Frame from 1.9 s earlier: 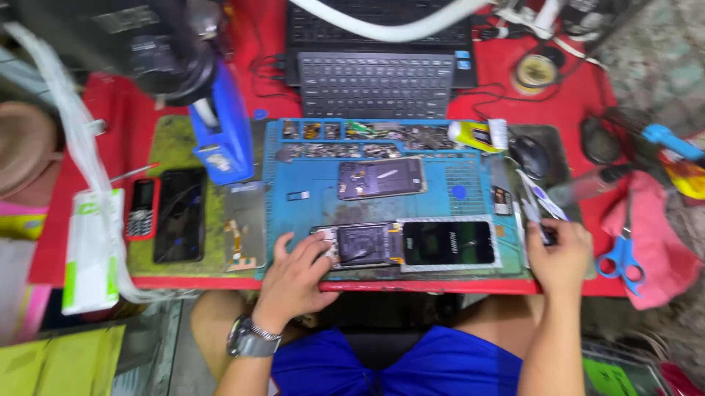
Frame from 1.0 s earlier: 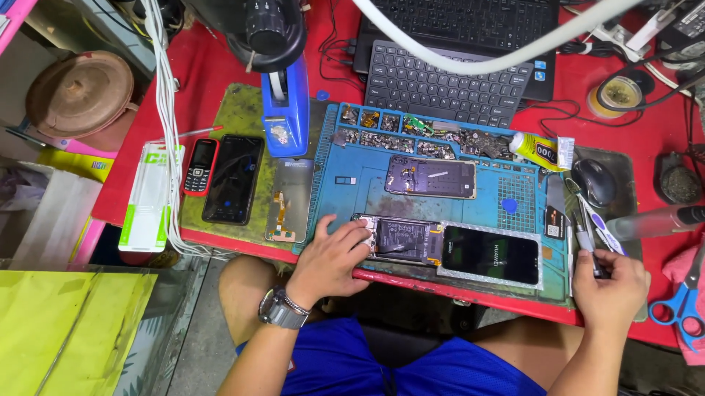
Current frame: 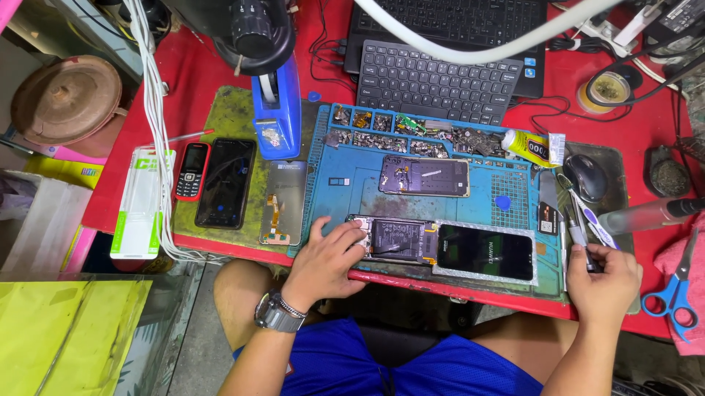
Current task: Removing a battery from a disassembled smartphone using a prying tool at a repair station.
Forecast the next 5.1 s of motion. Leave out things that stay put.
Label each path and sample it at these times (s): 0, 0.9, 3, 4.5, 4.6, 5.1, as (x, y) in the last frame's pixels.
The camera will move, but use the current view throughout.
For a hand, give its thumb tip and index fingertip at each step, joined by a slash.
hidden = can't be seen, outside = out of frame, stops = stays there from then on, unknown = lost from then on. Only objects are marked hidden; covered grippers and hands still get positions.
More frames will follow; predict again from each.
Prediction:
right hand: (580, 249)/(591, 249) (580, 248)/(592, 249) outside (579, 244)/(585, 228) stops

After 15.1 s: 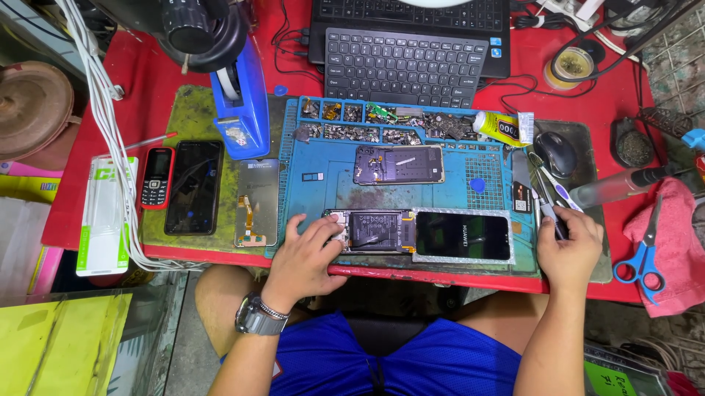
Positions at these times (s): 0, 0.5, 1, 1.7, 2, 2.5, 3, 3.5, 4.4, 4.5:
right hand: (550, 220)/(555, 207) (551, 220)/(555, 207) (551, 220)/(555, 207) (551, 219)/(556, 207) (552, 220)/(555, 206) (552, 219)/(556, 207) (552, 219)/(556, 207) (552, 219)/(557, 207) (487, 273)/(509, 217) (486, 273)/(503, 211)

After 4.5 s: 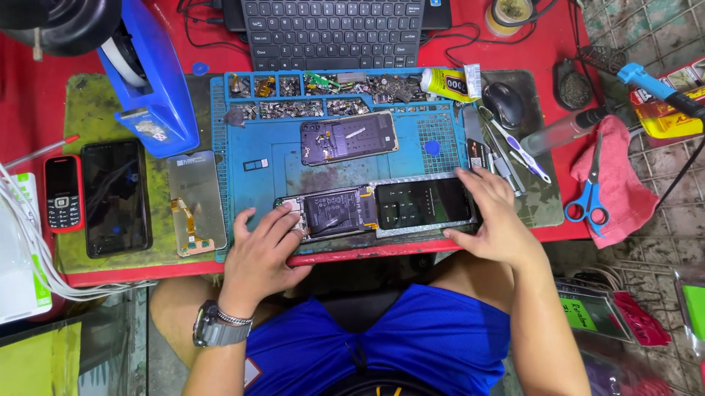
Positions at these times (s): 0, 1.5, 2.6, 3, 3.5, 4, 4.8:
right hand: (449, 237)/(457, 173) (391, 254)/(409, 222) (369, 243)/(385, 205) (370, 242)/(384, 205) (368, 246)/(386, 205) (389, 262)/(395, 243) (387, 254)/(394, 221)

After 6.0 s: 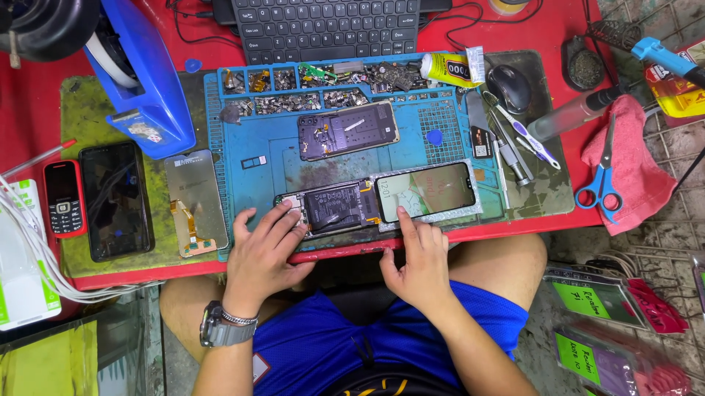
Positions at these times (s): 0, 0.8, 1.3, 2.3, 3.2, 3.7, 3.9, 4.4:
gray-handled screwdriver (prying tool): (509, 155) (509, 155) (509, 155) (509, 155) (451, 215) (345, 263) stops
right hand: (389, 251)/(399, 209) (395, 246)/(430, 202) (393, 247)/(419, 204) (393, 248)/(413, 210) (451, 232)/(464, 225) (351, 277)/(356, 264) stops

